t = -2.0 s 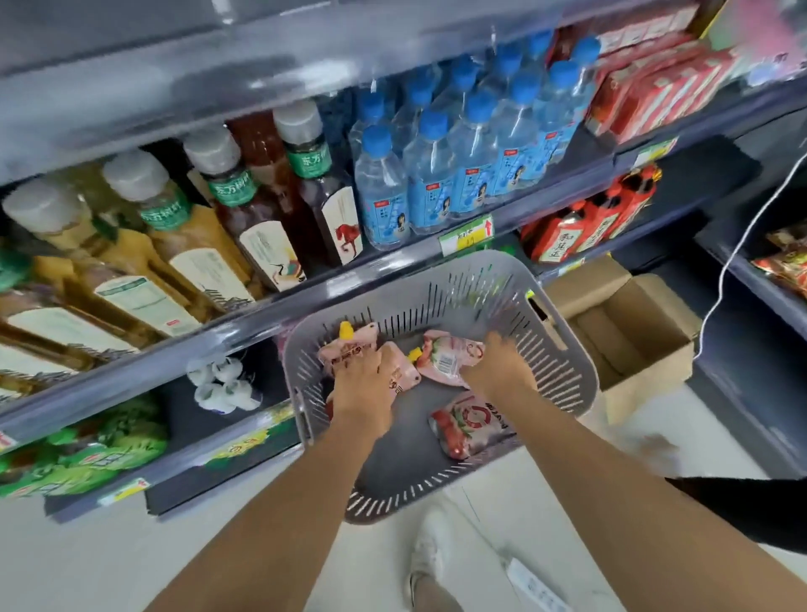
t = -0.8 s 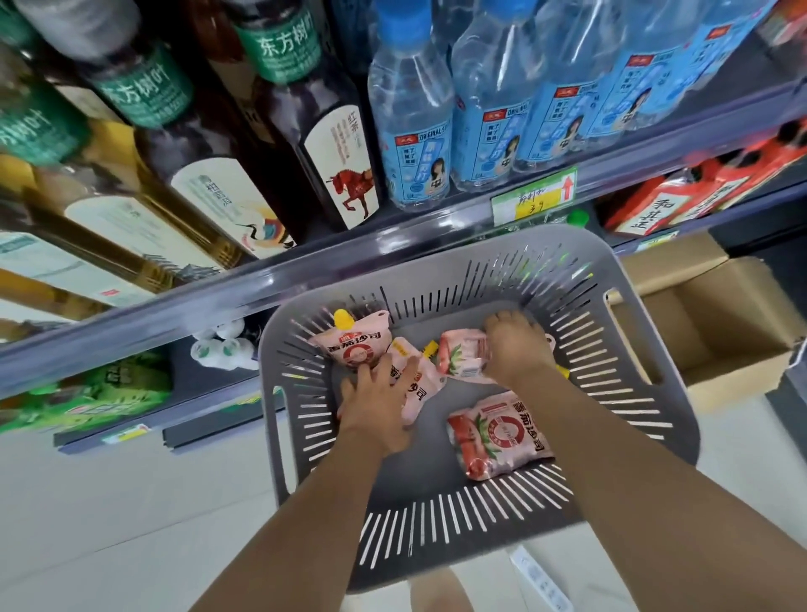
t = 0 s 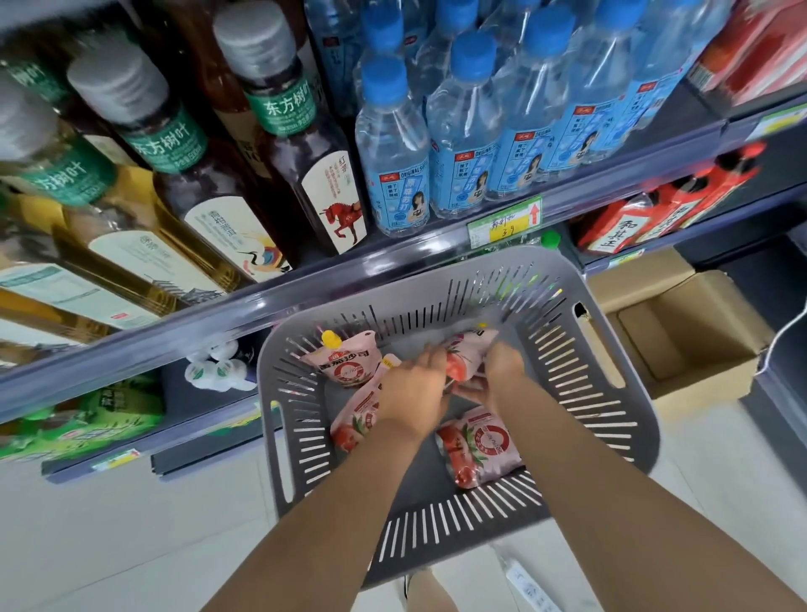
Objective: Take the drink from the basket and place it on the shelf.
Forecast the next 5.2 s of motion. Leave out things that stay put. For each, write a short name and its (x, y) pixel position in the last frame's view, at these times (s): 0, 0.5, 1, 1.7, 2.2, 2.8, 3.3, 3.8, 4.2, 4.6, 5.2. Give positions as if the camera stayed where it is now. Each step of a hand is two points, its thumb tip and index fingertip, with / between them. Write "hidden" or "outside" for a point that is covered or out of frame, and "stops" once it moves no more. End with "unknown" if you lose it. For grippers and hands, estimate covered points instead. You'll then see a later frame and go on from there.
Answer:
pink ketchup pouch with yellow cap: (366, 406) (389, 397) (391, 396) (421, 400) outside hidden hidden outside outside outside outside
pink ketchup pouch with yellow cap: (468, 356) (482, 371) (483, 367) (535, 372) hidden hidden hidden hidden hidden hidden hidden
left hand: (440, 385)/(436, 349) (403, 416)/(374, 369) (413, 431)/(392, 364) (434, 454)/(423, 339) unknown
right hand: (484, 344)/(464, 348) (472, 367)/(510, 348) (449, 374)/(498, 327) (485, 382)/(556, 321) unknown

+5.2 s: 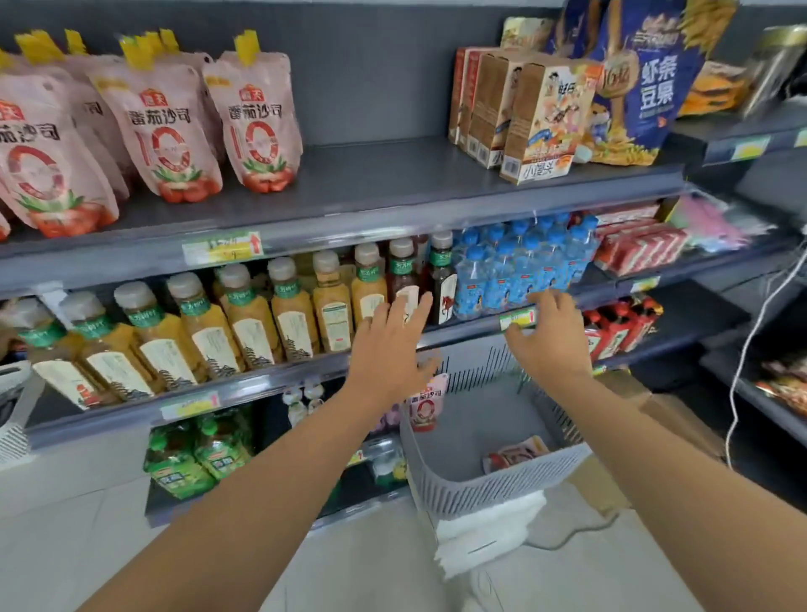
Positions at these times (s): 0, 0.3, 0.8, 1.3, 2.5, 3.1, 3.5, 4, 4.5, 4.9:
pink ketchup pouch with yellow cap: (517, 456) (517, 456) (537, 457) (475, 453) (438, 441) (439, 444) (443, 445) (478, 387) (302, 319) (137, 140)
pink ketchup pouch with yellow cap: (426, 403) (426, 403) (426, 403) (426, 403) (502, 433) (503, 430) (515, 415) (546, 370) (455, 280) (330, 182)
left hand: (442, 350)/(426, 287) (496, 416)/(488, 377) (534, 476)/(525, 441) (475, 465)/(462, 429) (473, 448)/(432, 418) (468, 448)/(437, 414) (467, 450)/(441, 415) (503, 404)/(480, 355) (345, 330)/(301, 253) (203, 154)/(94, 53)
right hand: (514, 325)/(532, 300) (536, 371)/(550, 358) (536, 414)/(541, 414) (454, 396)/(454, 384) (500, 396)/(505, 408) (489, 446)/(489, 403) (498, 427)/(502, 386) (520, 385)/(532, 333) (411, 315)/(452, 212) (292, 218)/(337, 103)

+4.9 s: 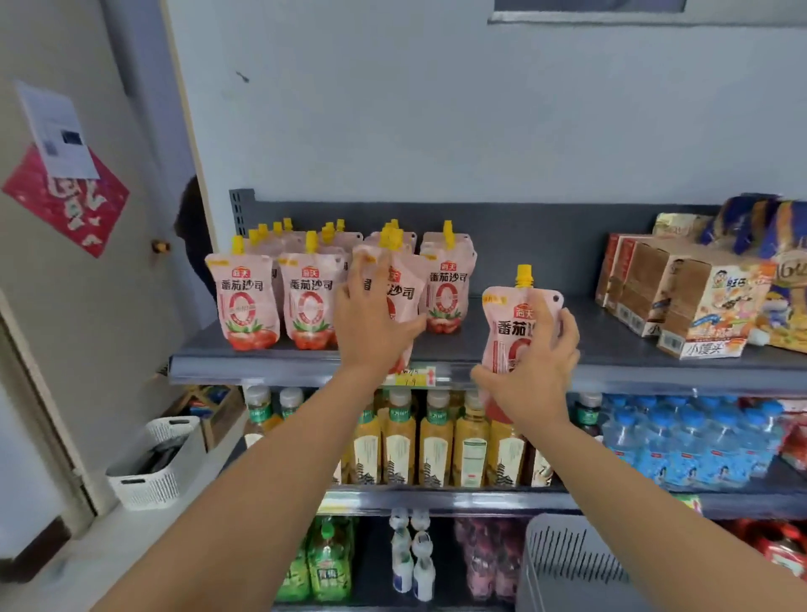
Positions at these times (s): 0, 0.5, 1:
pink ketchup pouch with yellow cap: (518, 347) (491, 297) (473, 274)
left hand: (424, 312)/(382, 252) (410, 299)/(365, 254) (416, 319)/(363, 260)
right hand: (478, 367)/(532, 291) (457, 316)/(500, 253) (439, 292)/(482, 232)

